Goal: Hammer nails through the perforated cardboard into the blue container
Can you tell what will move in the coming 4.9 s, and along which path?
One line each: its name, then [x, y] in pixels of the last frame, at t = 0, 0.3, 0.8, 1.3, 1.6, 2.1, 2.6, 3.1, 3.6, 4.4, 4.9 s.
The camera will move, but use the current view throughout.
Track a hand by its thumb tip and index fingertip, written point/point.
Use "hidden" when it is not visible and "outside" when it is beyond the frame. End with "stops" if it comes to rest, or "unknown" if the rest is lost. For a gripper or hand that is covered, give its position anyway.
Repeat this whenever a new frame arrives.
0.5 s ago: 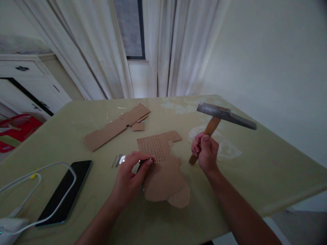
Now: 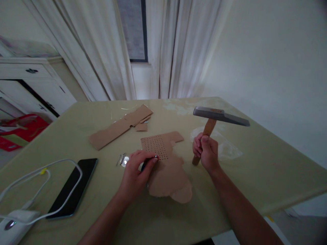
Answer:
hammer with wooden handle: [210, 126] [190, 133] [181, 149] [175, 146] [174, 149] [174, 148] [177, 142] [178, 140] [176, 147] [174, 151] [180, 142]
left hand: [154, 157]/[157, 158] [156, 157]/[158, 157] [157, 157]/[161, 157] [156, 157]/[160, 157] [157, 157]/[160, 158] [157, 157]/[160, 158] [157, 158]/[161, 157] [158, 158]/[161, 158] [158, 158]/[162, 159] [158, 158]/[160, 161] [164, 165]/[162, 151]
right hand: [203, 135]/[199, 147] [191, 142]/[196, 155] [191, 159]/[207, 170] [184, 155]/[203, 167] [183, 155]/[201, 169] [182, 154]/[200, 168] [184, 152]/[203, 166] [185, 151]/[203, 164] [186, 154]/[203, 167] [183, 158]/[199, 172] [189, 152]/[206, 168]

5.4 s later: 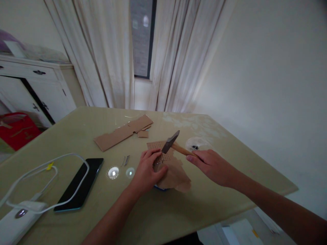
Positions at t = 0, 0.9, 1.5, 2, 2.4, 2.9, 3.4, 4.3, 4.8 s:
hammer with wooden handle: [179, 148] [183, 137] [203, 132] stops
small metal nail: hidden hidden hidden [122, 162] [120, 157] [151, 152] [164, 161] [160, 160] [140, 154]
left hand: [165, 166]/[164, 154] [165, 165]/[164, 151] [125, 156]/[123, 157] [120, 159]/[116, 164] [117, 156]/[116, 161] [150, 152]/[148, 153] [160, 161]/[163, 160] [157, 158]/[158, 159] [139, 149]/[138, 151]
right hand: [186, 156]/[196, 168] [185, 143]/[193, 156] [199, 136]/[196, 148] stops

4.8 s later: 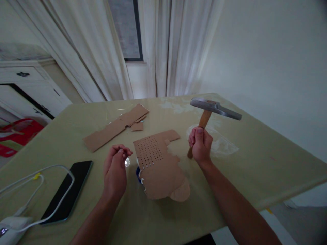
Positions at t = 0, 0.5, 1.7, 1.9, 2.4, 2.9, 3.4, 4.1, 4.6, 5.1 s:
perforated cardboard sheet: [158, 167] [158, 167] [155, 166] [155, 165] [154, 169] [154, 170] [157, 171] [160, 175] stops
left hand: [124, 149]/[124, 151] [138, 148]/[143, 156] [144, 150]/[145, 153] [144, 150]/[144, 154] [144, 152]/[144, 157] [144, 150]/[145, 154] [149, 153]/[150, 158] [153, 156]/[152, 162] [153, 155]/[154, 156] [151, 152]/[152, 156]

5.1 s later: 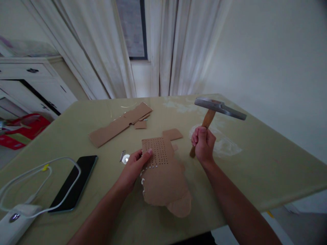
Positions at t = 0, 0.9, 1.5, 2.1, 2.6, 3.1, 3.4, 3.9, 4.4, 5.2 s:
small metal nail: hidden [149, 156] [158, 162] [159, 162] stops
left hand: [154, 149]/[155, 153] [147, 155]/[152, 151] [156, 159]/[158, 158] [157, 159]/[162, 156] [159, 160]/[161, 155] [157, 159]/[159, 157] [157, 159]/[159, 158] [156, 160]/[161, 158] [157, 160]/[162, 159] [159, 162]/[161, 161]

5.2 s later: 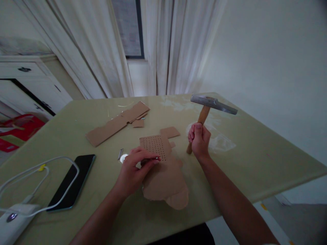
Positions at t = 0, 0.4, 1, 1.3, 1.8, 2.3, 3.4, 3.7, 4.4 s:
hammer with wooden handle: [203, 114] [202, 116] [185, 145] [177, 151] [175, 150] [175, 151] [175, 153] [173, 158] [209, 113]
left hand: [156, 159]/[158, 158] [159, 159]/[159, 159] [159, 158]/[161, 158] [159, 159]/[161, 158] [160, 159]/[161, 160] [160, 160]/[161, 161] [166, 174]/[164, 150] [166, 173]/[164, 150] [133, 144]/[135, 144]
right hand: [198, 122]/[193, 133] [196, 122]/[192, 129] [183, 152]/[197, 162] [177, 156]/[191, 167] [175, 154]/[190, 165] [176, 155]/[189, 166] [177, 158]/[188, 168] [175, 162]/[184, 171] [205, 112]/[200, 125]

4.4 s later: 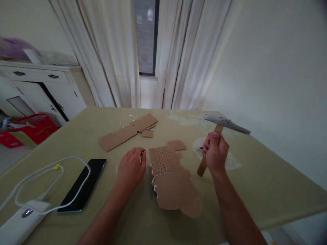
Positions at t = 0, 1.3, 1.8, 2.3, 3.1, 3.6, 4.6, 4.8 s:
hammer with wooden handle: [218, 131] [223, 139] [219, 134] [215, 133] [188, 140] [205, 133] [218, 140] [221, 141]
left hand: [144, 152]/[145, 153] [139, 157]/[139, 159] stops
right hand: [215, 131]/[209, 141] [219, 141]/[209, 152] [216, 136]/[207, 148] [210, 137]/[204, 148] [183, 146]/[186, 151] [198, 141]/[199, 141] [205, 142]/[211, 145] [208, 140]/[213, 145]

